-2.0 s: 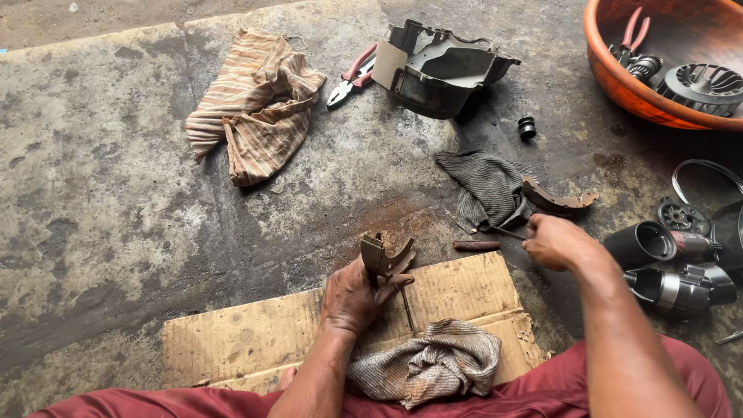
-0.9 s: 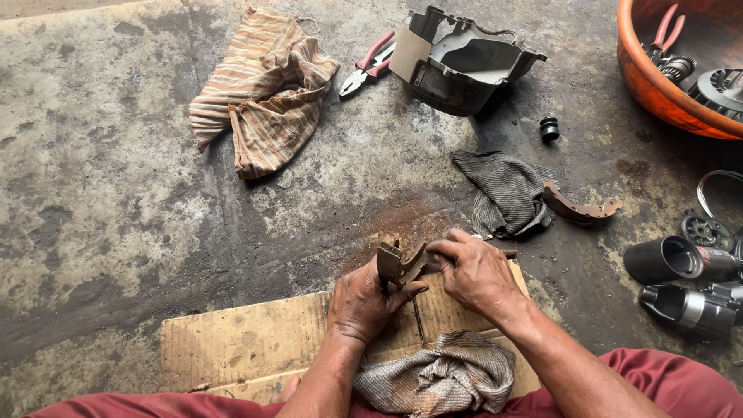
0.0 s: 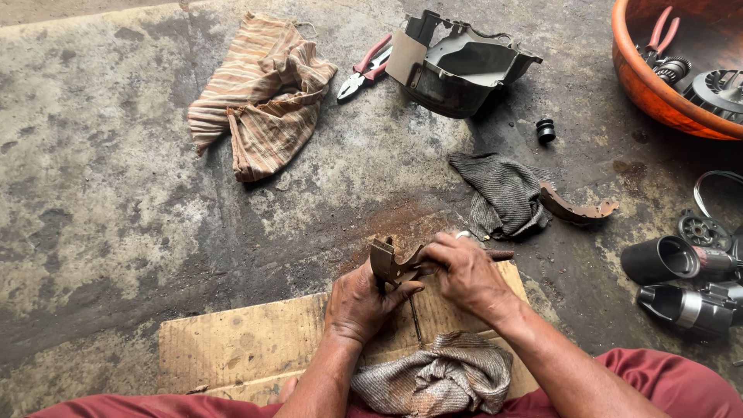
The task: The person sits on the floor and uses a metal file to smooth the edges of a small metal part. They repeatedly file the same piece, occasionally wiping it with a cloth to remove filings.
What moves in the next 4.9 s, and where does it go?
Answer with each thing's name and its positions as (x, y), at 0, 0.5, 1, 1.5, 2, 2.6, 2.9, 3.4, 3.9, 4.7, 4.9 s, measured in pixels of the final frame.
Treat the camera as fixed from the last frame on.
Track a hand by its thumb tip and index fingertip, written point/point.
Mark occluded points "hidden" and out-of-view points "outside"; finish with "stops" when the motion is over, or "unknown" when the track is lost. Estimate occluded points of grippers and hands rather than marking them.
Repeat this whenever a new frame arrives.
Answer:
rusty curved brake shoe: (392, 264) (383, 265) (413, 254) (392, 246) (396, 245) (392, 242) (390, 242) (390, 240) (393, 243) (390, 243) (387, 245)
thin flat metal file: (425, 265) (442, 280) (446, 275) (445, 246) (416, 225) (412, 222) (410, 235) (412, 220) (410, 228) (410, 229) (398, 248)
left hand: (419, 288)/(394, 268) (383, 250)/(385, 268) (400, 308)/(384, 252) (398, 282)/(376, 266) (403, 277)/(383, 267) (397, 269)/(379, 262) (397, 270)/(378, 260) (398, 269)/(379, 258) (398, 271)/(379, 265) (396, 272)/(376, 263) (393, 270)/(372, 259)
right hand: (427, 262)/(429, 260) (428, 294)/(427, 286) (435, 289)/(442, 279) (445, 247)/(448, 249) (416, 225)/(420, 224) (415, 223)/(420, 230) (419, 236)/(426, 252) (422, 225)/(424, 232) (413, 230)/(423, 243) (411, 237)/(422, 247) (402, 248)/(411, 243)

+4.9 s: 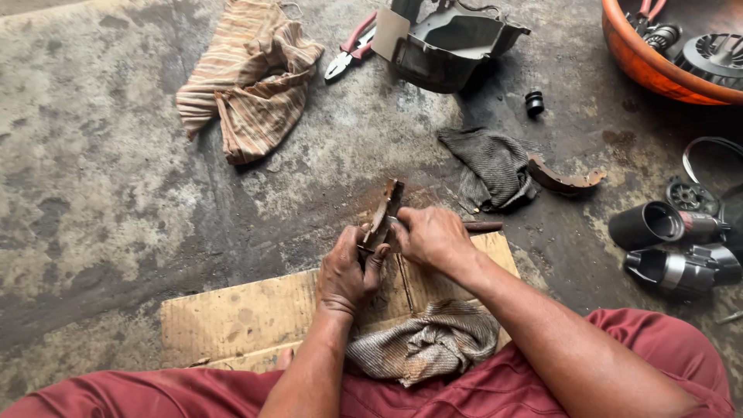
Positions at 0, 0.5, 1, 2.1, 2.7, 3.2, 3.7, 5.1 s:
rusty curved brake shoe: (382, 217) (386, 219) (387, 248) (388, 232) (384, 232) (386, 227) (387, 227) (382, 224)
thin flat metal file: (395, 222) (405, 213) (460, 182) (424, 221) (411, 213) hidden hidden (402, 212)
left hand: (388, 241)/(368, 232) (391, 246)/(371, 242) (362, 207)/(371, 228) (410, 300)/(377, 217) (405, 280)/(371, 211) (396, 275)/(370, 213) stops
right hand: (398, 222)/(407, 217) (406, 219)/(418, 223) (456, 177)/(452, 195) (428, 221)/(428, 233) (413, 220)/(418, 230) (402, 234)/(411, 240) (391, 235)/(400, 247) (407, 232)/(406, 240)

